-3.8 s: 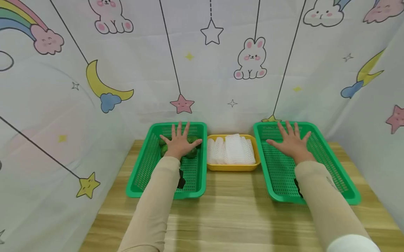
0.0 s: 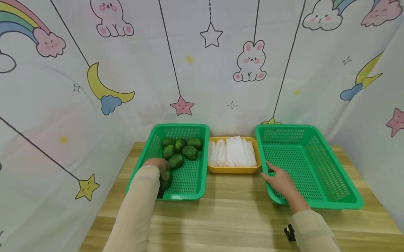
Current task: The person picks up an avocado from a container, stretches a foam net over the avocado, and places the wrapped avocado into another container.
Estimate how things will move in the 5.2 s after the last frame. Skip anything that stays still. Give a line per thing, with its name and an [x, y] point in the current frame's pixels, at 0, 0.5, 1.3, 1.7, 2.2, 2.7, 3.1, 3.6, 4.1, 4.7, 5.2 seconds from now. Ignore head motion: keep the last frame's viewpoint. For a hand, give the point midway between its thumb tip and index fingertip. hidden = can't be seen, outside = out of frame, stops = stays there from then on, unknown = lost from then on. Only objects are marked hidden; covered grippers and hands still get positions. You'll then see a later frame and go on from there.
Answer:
green avocado: [166, 178] [166, 176] [169, 172] [176, 159] [192, 154] [211, 154] [226, 160] [233, 167] [238, 173] [237, 184] [238, 188]
left hand: [166, 172] [167, 171] [168, 168] [177, 158] [192, 154] [211, 153] [225, 158] [232, 165] [235, 170] [234, 181] [234, 185]

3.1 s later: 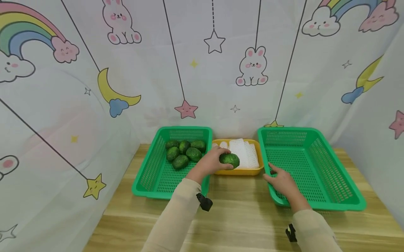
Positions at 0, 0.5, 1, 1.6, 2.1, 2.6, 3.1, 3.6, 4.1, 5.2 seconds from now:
green avocado: [229, 160] [236, 167] [240, 173] [239, 185] [240, 189] stops
left hand: [228, 159] [234, 166] [238, 171] [236, 182] [237, 187] [236, 187] [237, 187] [234, 175] [206, 166] [207, 166]
right hand: [261, 167] [261, 168] [261, 168] [261, 168] [261, 167] [261, 168] [261, 168] [260, 167] [253, 150] [235, 158]

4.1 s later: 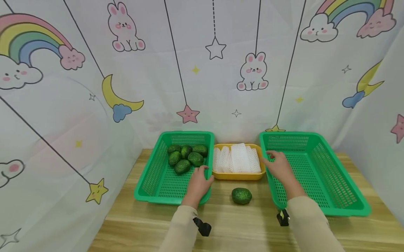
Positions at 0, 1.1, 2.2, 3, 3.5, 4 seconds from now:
white foam net: [239, 157] [238, 156] [224, 163] [230, 170] [225, 167] [223, 169]
left hand: [208, 170] [208, 170] [218, 163] [226, 167] [228, 170] [227, 171]
right hand: [254, 154] [237, 162] [227, 163] [231, 168] [229, 169] [233, 189]

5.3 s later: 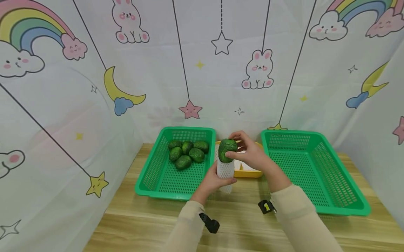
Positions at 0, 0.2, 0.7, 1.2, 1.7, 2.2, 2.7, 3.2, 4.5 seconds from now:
green avocado: [227, 150] [228, 151] [225, 160] [228, 152] [227, 156] [227, 158] [226, 159] [226, 160] [285, 125]
white foam net: [225, 174] [226, 174] [225, 177] [225, 167] [224, 165] [226, 162] [225, 161] [226, 161] [285, 129]
left hand: [229, 167] [228, 167] [227, 166] [227, 165] [226, 165] [225, 164] [225, 163] [226, 162] [221, 159]
right hand: [224, 146] [223, 147] [220, 155] [224, 147] [223, 148] [222, 151] [223, 150] [223, 150] [283, 130]

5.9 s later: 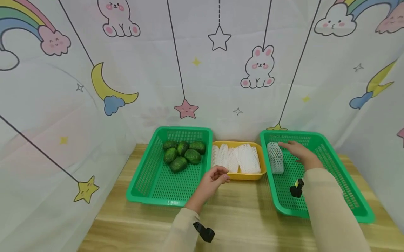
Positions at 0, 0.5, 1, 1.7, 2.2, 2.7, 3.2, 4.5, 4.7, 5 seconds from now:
green avocado: [179, 164] [179, 164] [179, 164] [180, 166] [179, 168] [189, 153] [203, 153] [243, 176] [243, 183] [244, 188]
left hand: [224, 172] [226, 176] [196, 131] [179, 161] [179, 165] [187, 152] [201, 152] [239, 174] [239, 180] [239, 185]

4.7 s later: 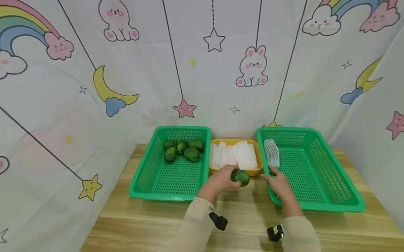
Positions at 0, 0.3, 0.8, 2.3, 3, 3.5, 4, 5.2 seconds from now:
green avocado: [240, 177] [241, 183] [239, 190] [236, 192] stops
white foam net: [241, 154] [241, 154] [241, 154] [241, 154] [235, 154] [233, 158] [234, 169] [217, 161]
left hand: [236, 175] [236, 180] [234, 187] [210, 165] [208, 167] [223, 159] [224, 166] [214, 159]
right hand: [261, 169] [261, 169] [261, 168] [243, 152] [232, 149] [236, 149] unknown

